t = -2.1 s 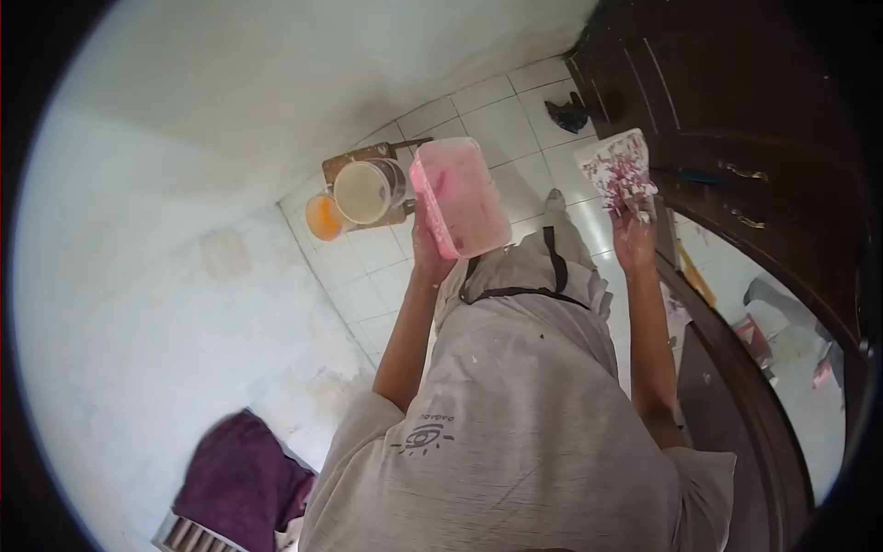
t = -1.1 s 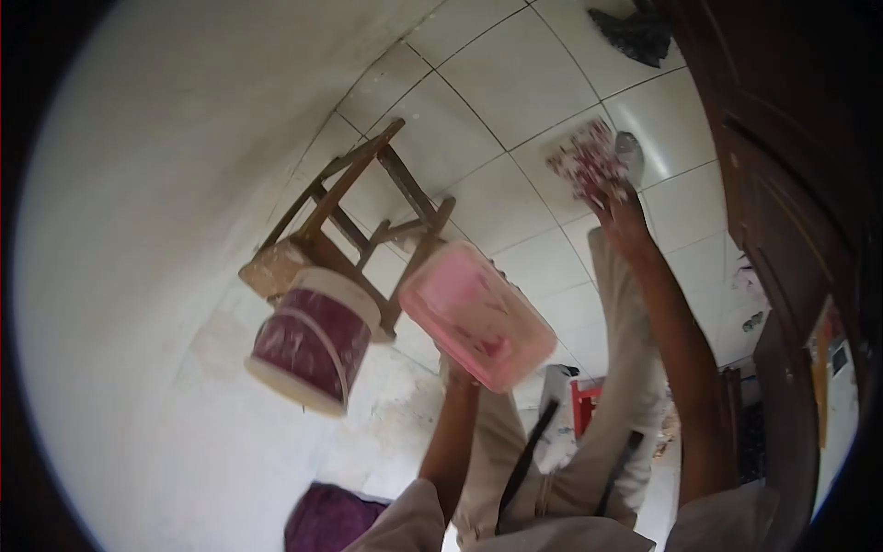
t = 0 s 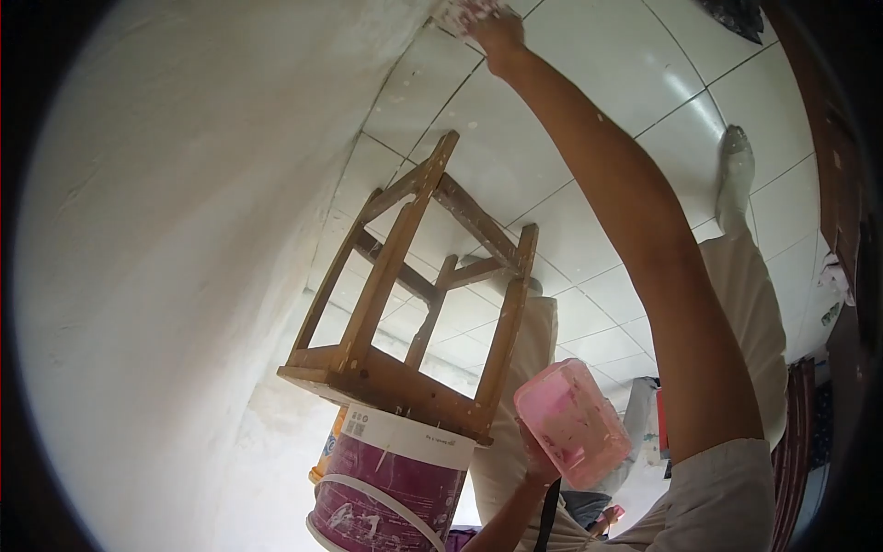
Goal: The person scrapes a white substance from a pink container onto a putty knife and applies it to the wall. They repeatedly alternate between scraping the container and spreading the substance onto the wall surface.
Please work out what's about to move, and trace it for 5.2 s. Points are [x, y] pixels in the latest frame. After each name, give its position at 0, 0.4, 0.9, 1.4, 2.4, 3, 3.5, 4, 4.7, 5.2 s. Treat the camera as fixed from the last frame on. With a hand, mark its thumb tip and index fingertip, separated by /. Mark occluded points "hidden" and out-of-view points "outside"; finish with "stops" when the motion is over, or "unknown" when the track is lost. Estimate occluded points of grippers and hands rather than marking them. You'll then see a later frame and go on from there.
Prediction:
pink plastic container: [573, 422] [568, 417] [569, 426] hidden hidden hidden hidden [570, 425] [561, 422] [608, 373]
putty knife: [464, 14] [467, 49] [509, 1] outside outside outside hidden hidden outside [785, 338]
right hand: [477, 31]/[476, 20] [466, 67]/[471, 62] outside outside outside [460, 25]/[458, 13] unknown

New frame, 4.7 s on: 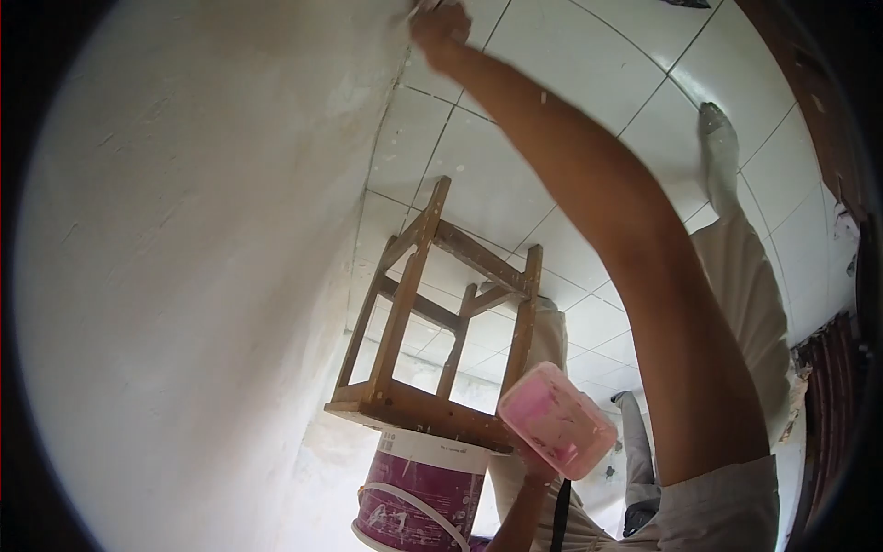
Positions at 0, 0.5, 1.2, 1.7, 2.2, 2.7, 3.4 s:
pink plastic container: [556, 421] [569, 375] [643, 490] [652, 485] [596, 431] [600, 423] [595, 421]
putty knife: [421, 8] [665, 344] outside [662, 503] [750, 361] [482, 58] [454, 65]
left hand: [510, 432]/[540, 411] [502, 392]/[548, 343] [540, 548]/[610, 450] [568, 528]/[630, 437] [569, 465]/[576, 392] [566, 437]/[592, 407] [564, 433]/[596, 406]
right hand: [423, 38]/[426, 34] [692, 367]/[699, 346] outside [687, 511]/[693, 504] [782, 421]/[767, 341] [489, 57]/[495, 48] [463, 57]/[452, 54]

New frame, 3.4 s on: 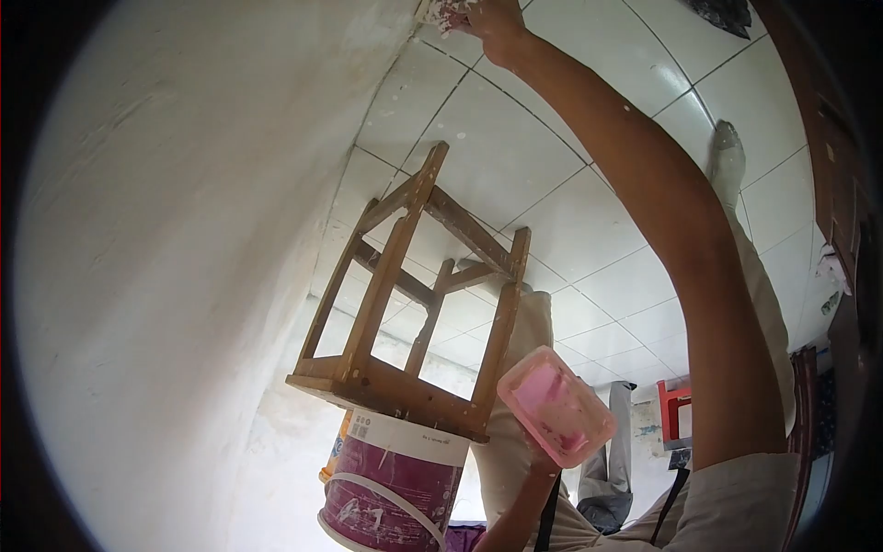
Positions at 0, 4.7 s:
putty knife: [444, 11] outside
right hand: [456, 4]/outside [408, 38]/[428, 8]

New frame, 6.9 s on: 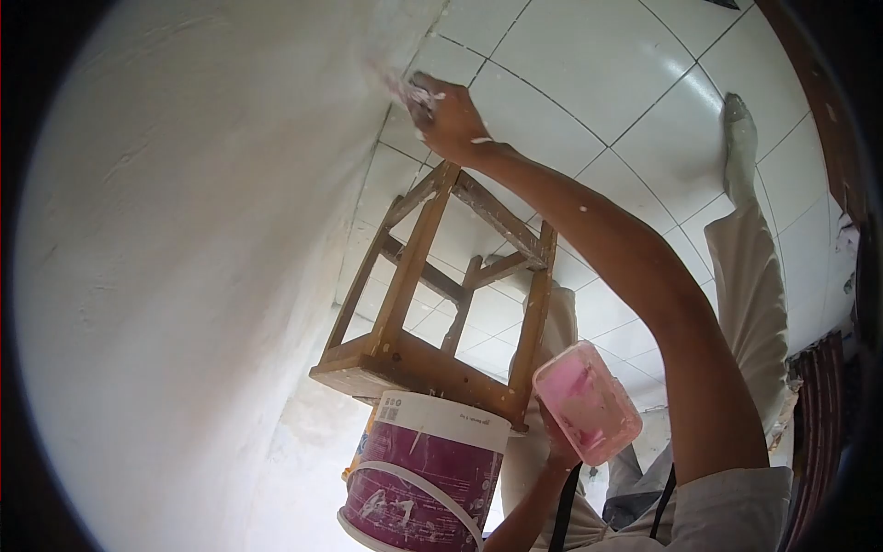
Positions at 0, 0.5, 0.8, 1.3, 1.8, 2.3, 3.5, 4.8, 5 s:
putty knife: [400, 88] [435, 43] [454, 20] [504, 15] [417, 111] [430, 63] hidden hidden hidden
right hand: [415, 86]/[417, 75] outside [450, 17]/[449, 12] [488, 37]/[495, 36] [433, 116]/[434, 114] [436, 73]/[450, 72] unknown

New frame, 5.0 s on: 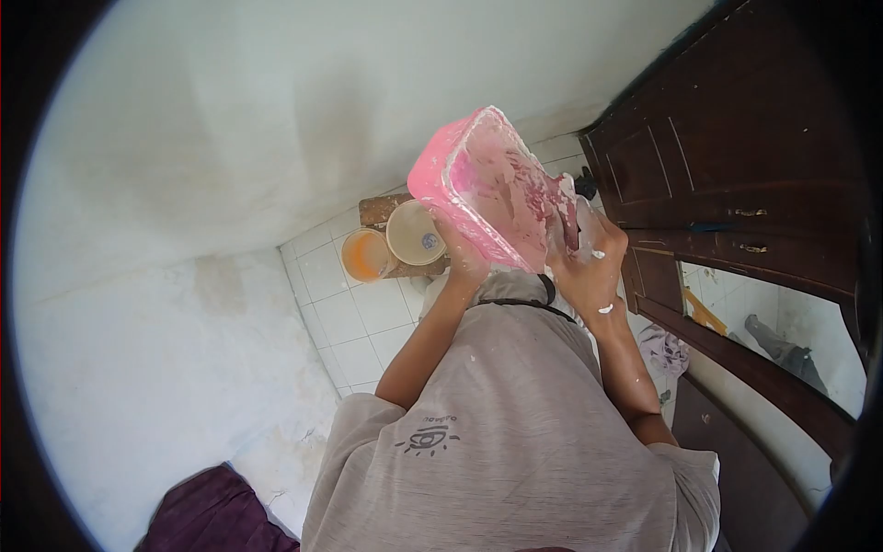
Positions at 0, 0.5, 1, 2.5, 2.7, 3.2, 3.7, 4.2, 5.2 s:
pink plastic container: [480, 188] [485, 200] [475, 200] [480, 277] [483, 297] [479, 285] [480, 280] [479, 284] [471, 293]
putty knife: [538, 201] [527, 209] [479, 223] [517, 205] [497, 182] [480, 165] [484, 174] [477, 164] hidden
left hand: [426, 210]/[454, 167] [433, 208]/[470, 172] [423, 207]/[459, 180] [460, 269]/[461, 268] [461, 289]/[465, 294] [455, 275]/[470, 283] [459, 268]/[472, 277] [457, 272]/[471, 282] [448, 279]/[461, 290]
right hand: [555, 227]/[560, 215] [542, 225]/[546, 218] [508, 236]/[507, 222] [523, 208]/[519, 205] [500, 184]/[496, 182] [484, 155]/[482, 156] [482, 176]/[480, 177] [485, 164]/[482, 162] [508, 157]/[505, 155]

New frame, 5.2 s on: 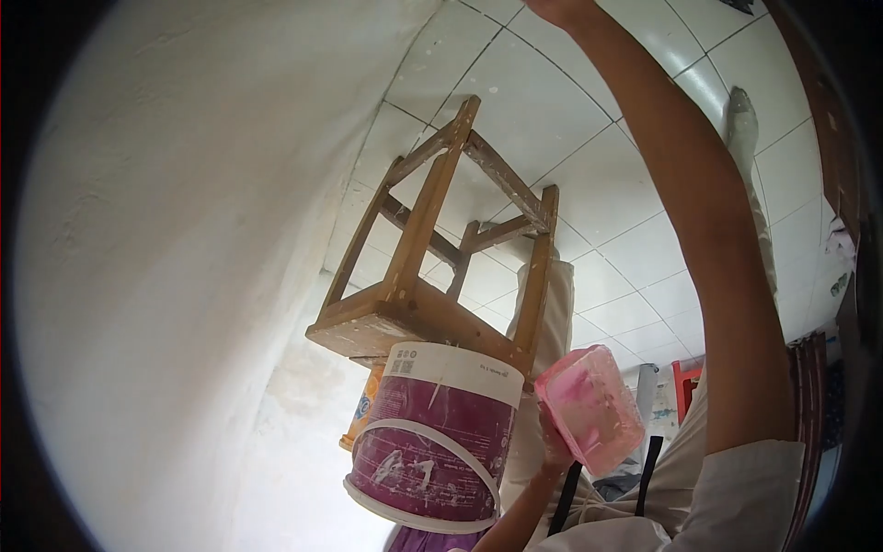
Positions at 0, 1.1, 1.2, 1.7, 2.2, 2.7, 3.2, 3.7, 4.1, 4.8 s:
pink plastic container: [589, 411] [589, 402] [589, 401] [592, 402] [592, 402] [596, 403] [594, 408] [623, 535] hidden hidden
putty knife: hidden hidden outside [402, 44] outside outside outside hidden hidden hidden

